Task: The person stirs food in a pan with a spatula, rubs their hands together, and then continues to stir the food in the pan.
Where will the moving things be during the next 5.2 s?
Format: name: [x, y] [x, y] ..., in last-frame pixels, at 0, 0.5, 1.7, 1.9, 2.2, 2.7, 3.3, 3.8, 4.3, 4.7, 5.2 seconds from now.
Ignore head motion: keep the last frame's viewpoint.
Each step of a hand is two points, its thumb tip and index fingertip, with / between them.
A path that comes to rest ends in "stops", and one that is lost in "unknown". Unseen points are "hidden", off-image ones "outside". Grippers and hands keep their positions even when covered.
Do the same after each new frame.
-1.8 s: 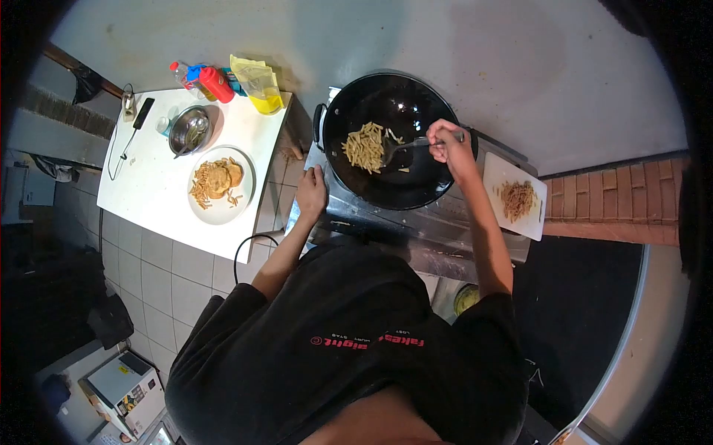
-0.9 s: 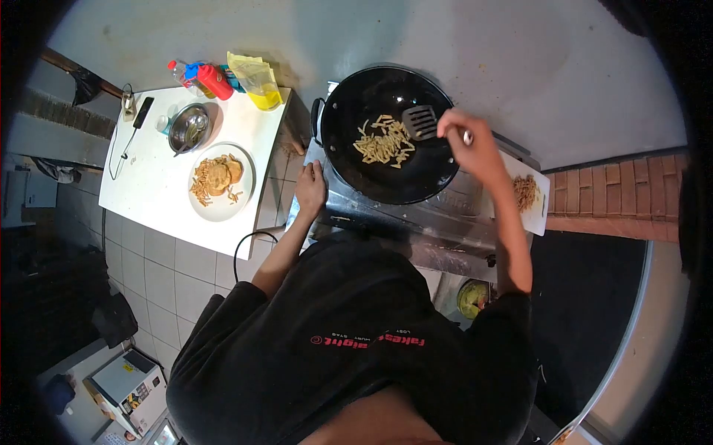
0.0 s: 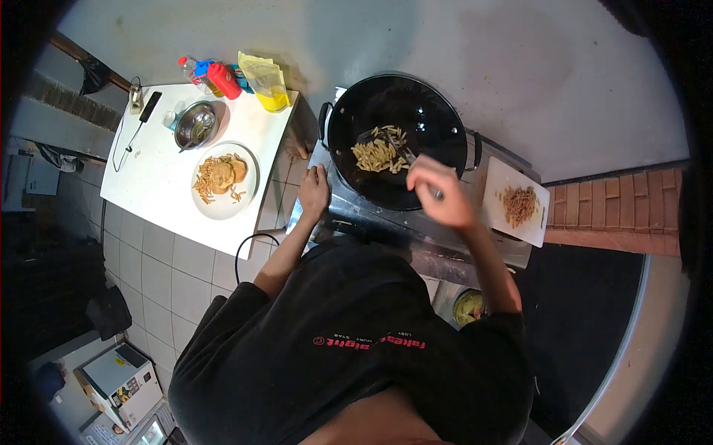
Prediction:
slotted metal spatula: [409, 159] [417, 167] [443, 162] [457, 155] [453, 166] [460, 171] [426, 160] [409, 167] [450, 158] [413, 169] [405, 174]
left hand: [321, 166]/[320, 171] [320, 166]/[321, 173] [323, 167]/[322, 170] [322, 168]/[322, 173] [316, 163]/[319, 169] [299, 135]/[293, 142] [325, 160]/[319, 153] [323, 164]/[324, 162] stops
right hand: [419, 182]/[417, 185] [441, 182]/[440, 187] [461, 181]/[455, 186] [467, 178]/[463, 180] [466, 190]/[462, 191] [468, 193]/[463, 193] [428, 173]/[425, 175] [412, 200]/[410, 202] [443, 187]/[440, 187] [427, 178]/[422, 183] [402, 215]/[403, 217]

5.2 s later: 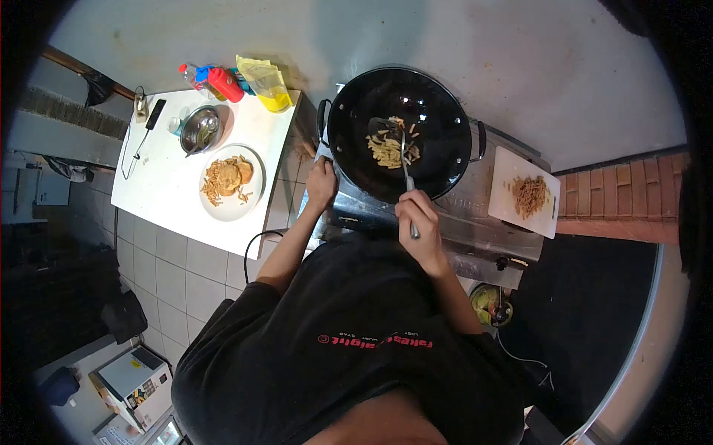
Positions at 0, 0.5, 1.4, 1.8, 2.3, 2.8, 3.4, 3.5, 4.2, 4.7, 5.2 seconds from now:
slotted metal spatula: [404, 167] [452, 147] [406, 171] [423, 169] [424, 164] [450, 132] [427, 120] [415, 122] [424, 127] [435, 124] [398, 152]
right hand: [403, 209]/[404, 211] [452, 175]/[448, 176] [408, 216]/[408, 219] [421, 210]/[419, 212] [427, 197]/[425, 198] [470, 148]/[467, 153] [445, 102]/[444, 106] [435, 107]/[435, 110] [446, 130]/[446, 133] [450, 100]/[448, 108] [408, 184]/[405, 180]

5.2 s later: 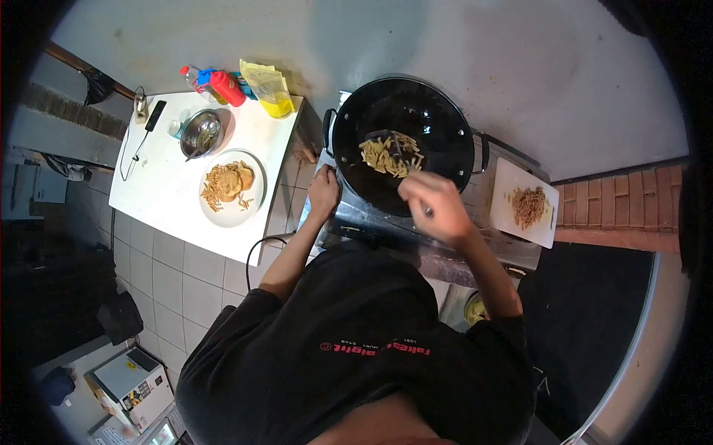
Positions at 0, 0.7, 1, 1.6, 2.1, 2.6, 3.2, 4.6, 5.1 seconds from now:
slotted metal spatula: [405, 167] [455, 135] [431, 140] [428, 170] [452, 151] [462, 147] [421, 159] [433, 195] [443, 175]
right hand: [414, 199]/[411, 195] [471, 122]/[468, 126] [449, 130]/[449, 132] [427, 207]/[420, 201] [465, 167]/[464, 170] [477, 129]/[474, 132] [445, 158]/[444, 162] [435, 222]/[441, 214] [454, 162]/[463, 152]

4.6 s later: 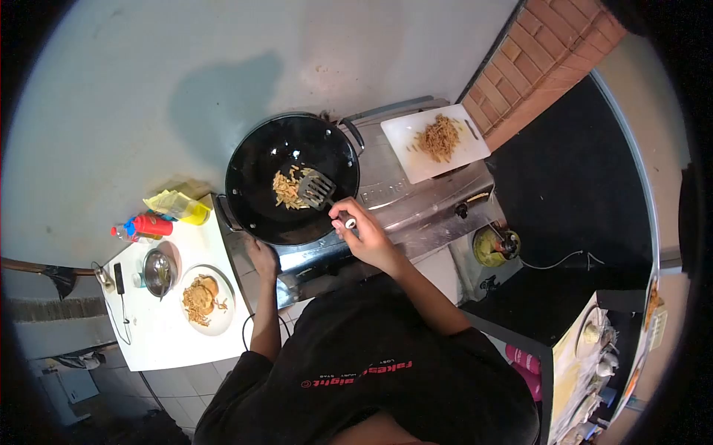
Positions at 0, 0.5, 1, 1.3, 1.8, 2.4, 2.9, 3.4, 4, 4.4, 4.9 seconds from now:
slotted metal spatula: [330, 201] [321, 181] [306, 181] [306, 158] [305, 179] [319, 187] [326, 195] stops
left hand: [258, 240]/[253, 229] [256, 238]/[255, 232] [255, 237]/[258, 234] [256, 238]/[258, 236] [255, 238]/[258, 237] [256, 239]/[257, 237] [294, 278]/[305, 280] [481, 322]/[495, 316] [519, 392]/[529, 364] [477, 389]/[486, 383] [245, 399]/[250, 391]
right hand: [337, 224]/[335, 215] [305, 169]/[306, 156] [292, 164]/[300, 160] [278, 150]/[285, 142] [304, 160]/[309, 161] [330, 182]/[330, 178] [376, 217]/[387, 198] [457, 373]/[472, 352] [534, 390]/[522, 368] [461, 396]/[477, 382] [367, 418]/[367, 402]

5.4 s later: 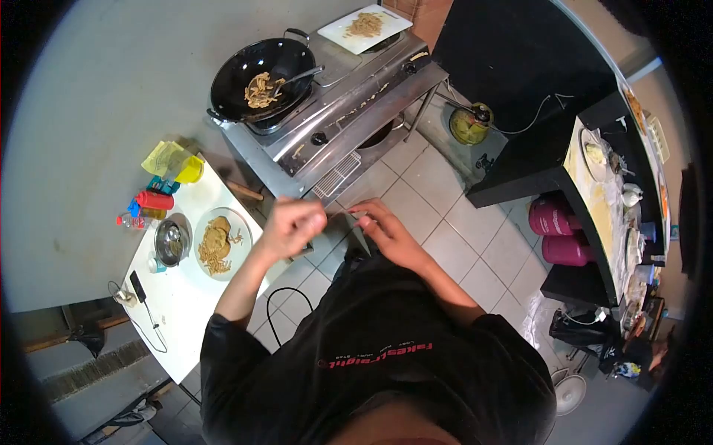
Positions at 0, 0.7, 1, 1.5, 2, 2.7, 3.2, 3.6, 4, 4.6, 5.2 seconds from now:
slotted metal spatula: [292, 79] [292, 79] [292, 79] [292, 79] [292, 79] [292, 79] [292, 79] [293, 81] [287, 72] [265, 66] [269, 61]
left hand: [323, 215]/[311, 224] [357, 199]/[341, 203] [348, 193]/[332, 201] [287, 265]/[283, 276] [305, 235]/[315, 244] [248, 175]/[257, 188] [259, 144]/[273, 154] [257, 144]/[277, 152] stops
right hand: [362, 219]/[353, 210] [403, 219]/[390, 213] [396, 205]/[382, 202] [431, 156]/[418, 156] [410, 110]/[396, 117] [324, 64]/[328, 62] [322, 62]/[324, 60] [313, 62]/[312, 62] [304, 55]/[301, 57] [264, 43]/[263, 43] [277, 55]/[268, 54]

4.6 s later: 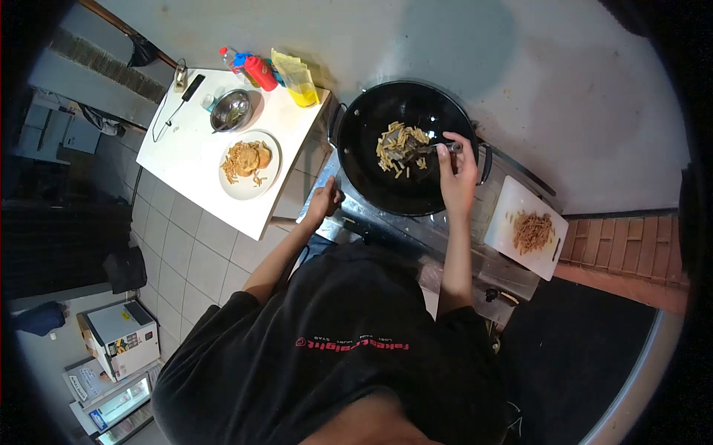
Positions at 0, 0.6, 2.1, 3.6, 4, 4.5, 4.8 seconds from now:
slotted metal spatula: [423, 148] [425, 156] [441, 133] [458, 181] [452, 190] [452, 185] [447, 157]
right hand: [440, 146]/[443, 142] [422, 178]/[420, 167] [447, 156]/[446, 149] [463, 218]/[462, 208] [459, 225]/[457, 218] [465, 209]/[464, 202] [468, 162]/[463, 163]

